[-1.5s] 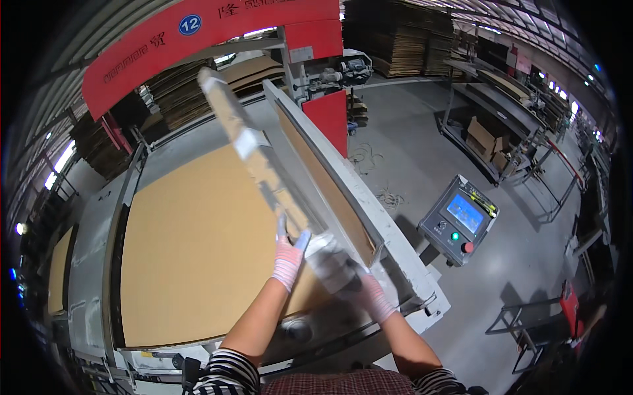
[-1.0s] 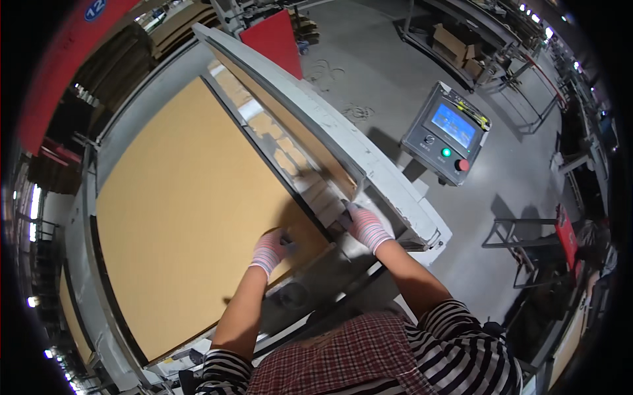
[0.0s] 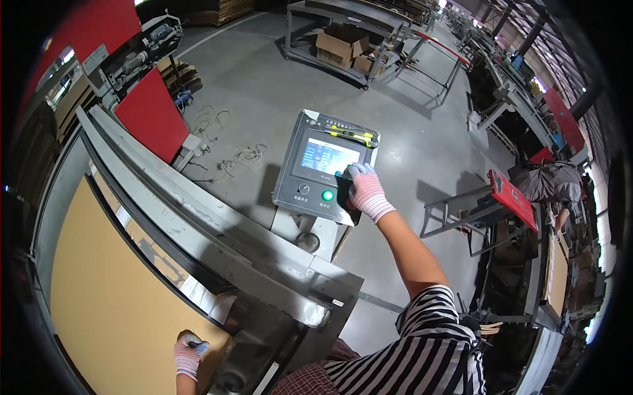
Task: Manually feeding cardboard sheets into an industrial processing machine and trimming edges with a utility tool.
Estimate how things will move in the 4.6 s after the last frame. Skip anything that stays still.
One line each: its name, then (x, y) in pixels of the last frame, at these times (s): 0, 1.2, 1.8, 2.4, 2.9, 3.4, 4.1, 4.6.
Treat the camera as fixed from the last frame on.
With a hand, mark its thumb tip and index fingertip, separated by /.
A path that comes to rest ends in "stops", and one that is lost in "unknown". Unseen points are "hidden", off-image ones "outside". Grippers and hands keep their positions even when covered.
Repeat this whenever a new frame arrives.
left hand: (209, 346)/(199, 344) (208, 363)/(201, 364) (202, 362)/(193, 361) outside outside outside unknown
right hand: (354, 186)/(350, 170) (368, 170)/(361, 154) outside (211, 352)/(215, 345) outside/(188, 391) outside unknown

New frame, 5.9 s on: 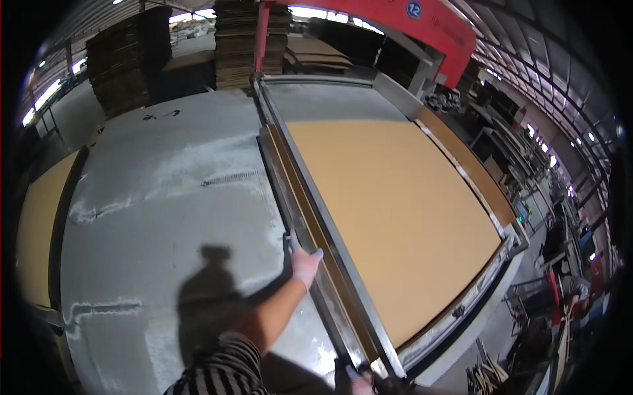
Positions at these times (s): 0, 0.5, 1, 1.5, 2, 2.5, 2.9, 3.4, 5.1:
long dark metal bar: (302, 247) (312, 257) hidden hidden hidden hidden hidden hidden hidden
thin wooden stick: hidden hidden hidden (455, 287) (455, 287) (455, 287) (457, 290) (467, 337) (393, 180)
left hand: (322, 249)/(294, 230) (314, 243)/(299, 233) (322, 369)/(318, 352) (446, 360)/(450, 345) (501, 294)/(506, 286) (511, 274)/(512, 267) (516, 264)/(515, 258) (518, 267)/(518, 262) (468, 300)/(463, 282)
right hand: (349, 366)/(351, 368) (340, 372)/(343, 363) outside (431, 387)/(430, 382) (482, 342)/(480, 342) (462, 298)/(460, 298) (449, 295)/(447, 296) (466, 346)/(464, 348) (415, 204)/(417, 208)

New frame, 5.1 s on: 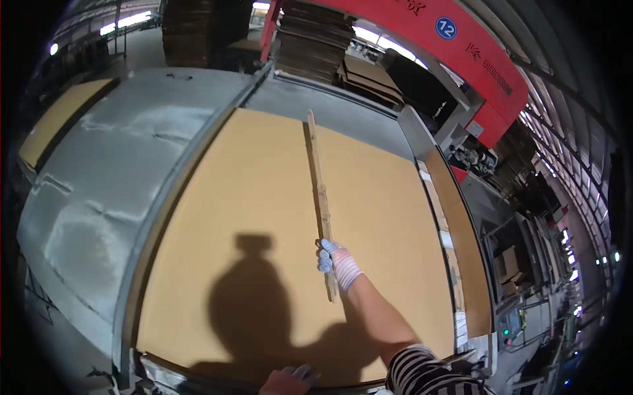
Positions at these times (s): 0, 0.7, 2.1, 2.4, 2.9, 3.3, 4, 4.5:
thin wooden stick: (321, 202) (379, 204) hidden hidden hidden hidden hidden hidden
left hand: outside/(316, 376) outside/(321, 375) (438, 361)/(447, 337) (434, 360)/(444, 337) (453, 356)/(455, 335) (457, 369)/(464, 352) outside unknown
right hand: (321, 239)/(322, 247) (381, 248)/(380, 254) (486, 361)/(484, 357) (514, 334)/(518, 328) (508, 353)/(507, 353) (487, 384)/(486, 380) outside outside

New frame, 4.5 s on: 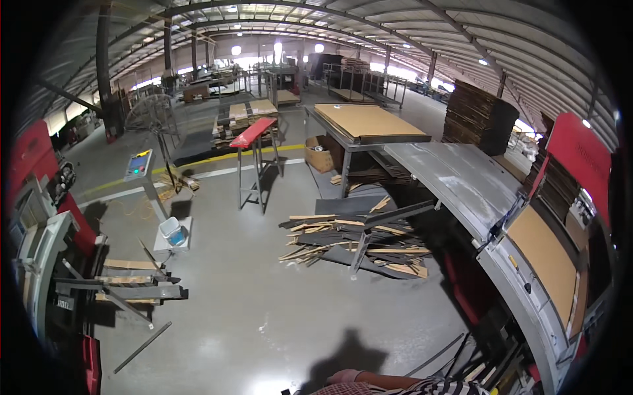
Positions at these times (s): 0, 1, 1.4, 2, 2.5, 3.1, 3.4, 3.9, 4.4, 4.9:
left hand: (229, 390)/(232, 391) (216, 214)/(217, 215) (247, 172)/(249, 174) (285, 117)/(286, 118) (297, 109)/(299, 112) (322, 111)/(324, 113) stops
right hand: (331, 385)/(331, 381) (269, 82)/(270, 83) (287, 115)/(287, 112) (296, 108)/(297, 108) (325, 105)/(328, 104) (318, 101)/(321, 101) (315, 107)/(318, 108) (307, 102)/(310, 104) stops

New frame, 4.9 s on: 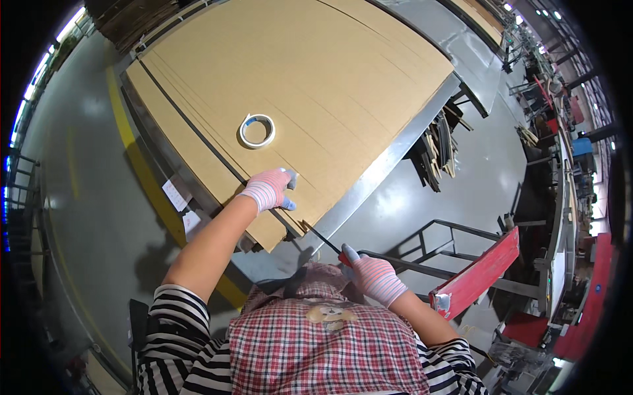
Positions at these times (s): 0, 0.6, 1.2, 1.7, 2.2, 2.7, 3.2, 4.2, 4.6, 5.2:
red-handled knife: (341, 256) (346, 248) (316, 229) (310, 226) (327, 250) (351, 159) (342, 137) stops
bundle of narrow cardboard strips: hidden hidden hidden hidden hidden hidden (221, 155) (233, 151) (232, 150) (237, 160)
left hand: (292, 206)/(287, 185) (298, 207)/(295, 187) (290, 205)/(286, 183) (288, 204)/(284, 183) (287, 203)/(284, 181) (299, 209)/(297, 190) (302, 238)/(299, 228) (288, 222)/(300, 215) (294, 225)/(294, 219) (298, 230)/(294, 229)
right hand: (349, 269)/(351, 250) (350, 261)/(350, 242) (325, 243)/(325, 236) (321, 242)/(320, 237) (341, 260)/(339, 256) (349, 181)/(358, 167) (323, 217)/(310, 208) unknown

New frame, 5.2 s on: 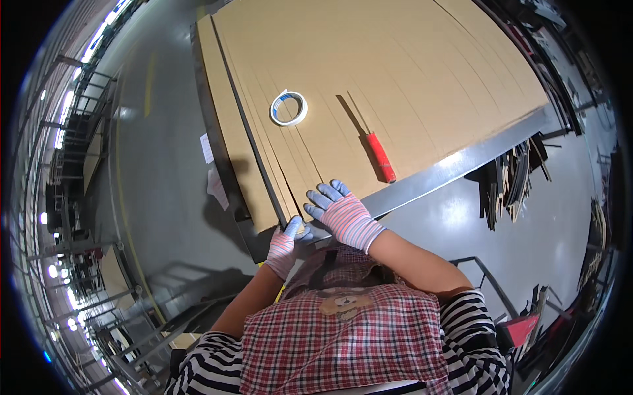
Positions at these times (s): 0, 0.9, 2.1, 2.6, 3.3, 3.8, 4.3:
bundle of narrow cardboard strips: (259, 133) (254, 142) (324, 287) outside (473, 315) (482, 279) (521, 280)
wide cardboard edge strip: (230, 123) (230, 123) (230, 123) (230, 123) (233, 111) (238, 120) hidden
left hand: (298, 218)/(301, 215) (293, 229)/(303, 225) (335, 273)/(341, 264) (336, 337)/(345, 322) (230, 120)/(207, 115) (242, 134)/(214, 123) (265, 134)/(259, 124)
right hand: (324, 219)/(310, 204) (326, 217)/(311, 202) (375, 384)/(385, 363) outside (425, 359)/(427, 353) (454, 324)/(448, 322) (513, 274)/(509, 277)

